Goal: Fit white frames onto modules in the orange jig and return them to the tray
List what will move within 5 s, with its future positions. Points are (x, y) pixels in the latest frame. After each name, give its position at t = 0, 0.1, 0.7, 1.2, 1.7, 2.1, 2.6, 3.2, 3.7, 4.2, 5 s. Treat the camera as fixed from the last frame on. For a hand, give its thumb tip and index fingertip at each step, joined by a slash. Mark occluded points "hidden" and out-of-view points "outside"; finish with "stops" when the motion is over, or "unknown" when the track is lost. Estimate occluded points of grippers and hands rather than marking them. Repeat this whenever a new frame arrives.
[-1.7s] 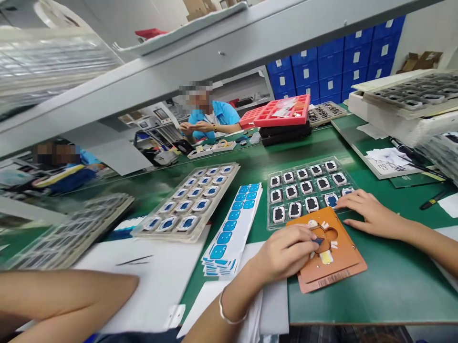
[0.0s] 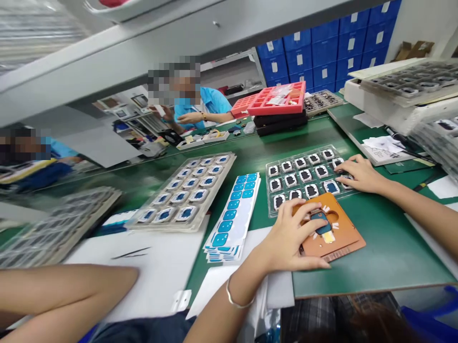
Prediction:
blue adhesive module piece: (321, 223) (318, 223) (320, 224) (321, 224) (320, 225) (320, 221) (318, 221) (319, 220) (322, 212) (344, 170) hidden
white plastic frame: (338, 165) (333, 165) (326, 203) (325, 204) (324, 207) (319, 220) (317, 222) (318, 220) (323, 211) (342, 170) hidden
left hand: (328, 271)/(325, 225) (328, 277)/(327, 225) (323, 273)/(325, 229) (319, 267)/(324, 228) (314, 239)/(316, 219) (317, 239)/(311, 210) (320, 236)/(312, 211) (319, 240)/(315, 211) (327, 259)/(320, 202) (324, 257)/(326, 214) (316, 223)/(323, 211)
right hand: (334, 178)/(331, 173) (335, 175)/(331, 173) (333, 205)/(330, 199) (332, 215)/(322, 200) (332, 217)/(323, 203) (328, 230)/(322, 219) (326, 230)/(318, 220) (326, 229)/(318, 216) (329, 225)/(323, 198) (336, 177)/(335, 164) (338, 171)/(333, 163)

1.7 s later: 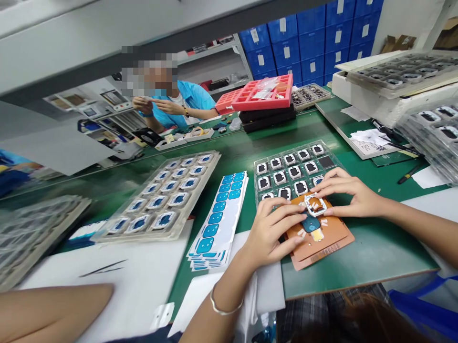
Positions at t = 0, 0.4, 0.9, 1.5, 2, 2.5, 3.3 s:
blue adhesive module piece: (311, 224) (311, 219) (309, 219) (310, 218) (313, 209) (335, 165) hidden
white plastic frame: (316, 204) (310, 218) (309, 220) (309, 218) (314, 209) (333, 165) hidden
left hand: (305, 239)/(307, 217) (309, 238)/(302, 208) (312, 235)/(302, 210) (310, 240)/(305, 210) (319, 258)/(310, 199) (315, 257)/(317, 211) (307, 222)/(314, 208)
right hand: (323, 214)/(313, 201) (319, 228)/(313, 218) (317, 228)/(309, 218) (318, 227)/(309, 214) (320, 223)/(314, 195) (327, 173)/(326, 159) (329, 167)/(324, 159)

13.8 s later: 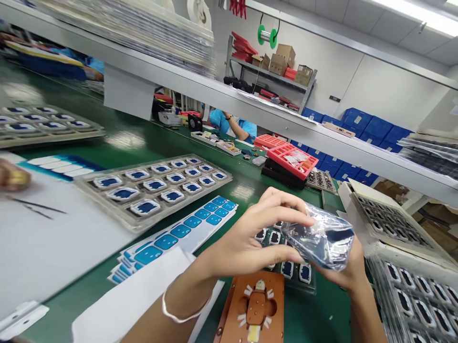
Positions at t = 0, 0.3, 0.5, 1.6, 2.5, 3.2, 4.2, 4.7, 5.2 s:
plastic-wrapped pack of blue sheets: (320, 237) (321, 245) (315, 252) (335, 278) (332, 267) (325, 259) (322, 264) (322, 263) (322, 260)
left hand: (307, 263)/(316, 229) (311, 273)/(310, 230) (309, 291)/(302, 231) (334, 280)/(348, 283) (316, 266)/(323, 273) (312, 251)/(320, 253) (318, 259)/(324, 259) (311, 235)/(315, 244) (303, 227)/(305, 239)
right hand: (316, 248)/(321, 231) (293, 295)/(295, 248) (290, 324)/(285, 250) (342, 268)/(326, 251) (319, 307)/(335, 273) (320, 282)/(325, 276) (317, 294)/(315, 288) (317, 296)/(321, 289) (322, 292)/(325, 287)

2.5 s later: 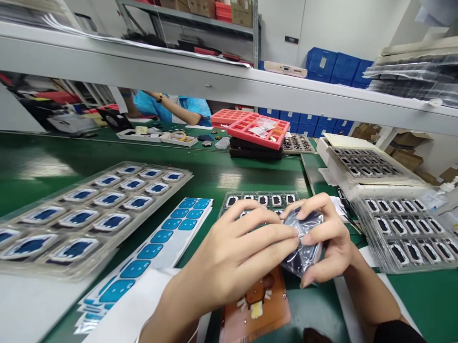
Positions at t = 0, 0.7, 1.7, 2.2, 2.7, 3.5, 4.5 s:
plastic-wrapped pack of blue sheets: (304, 242) (296, 236) (293, 243) (291, 243) (291, 240) (337, 240) (335, 297)
left hand: (284, 250)/(295, 252) (280, 233)/(289, 233) (288, 240)/(293, 238) (274, 218)/(279, 227) (261, 213)/(267, 225) (271, 213)/(272, 231) (308, 267)/(319, 261)
right hand: (297, 286)/(306, 250) (293, 263)/(299, 254) (290, 280)/(289, 271) (292, 278)/(295, 270) (298, 271)/(300, 265) (324, 240)/(322, 224) (331, 278)/(321, 265)

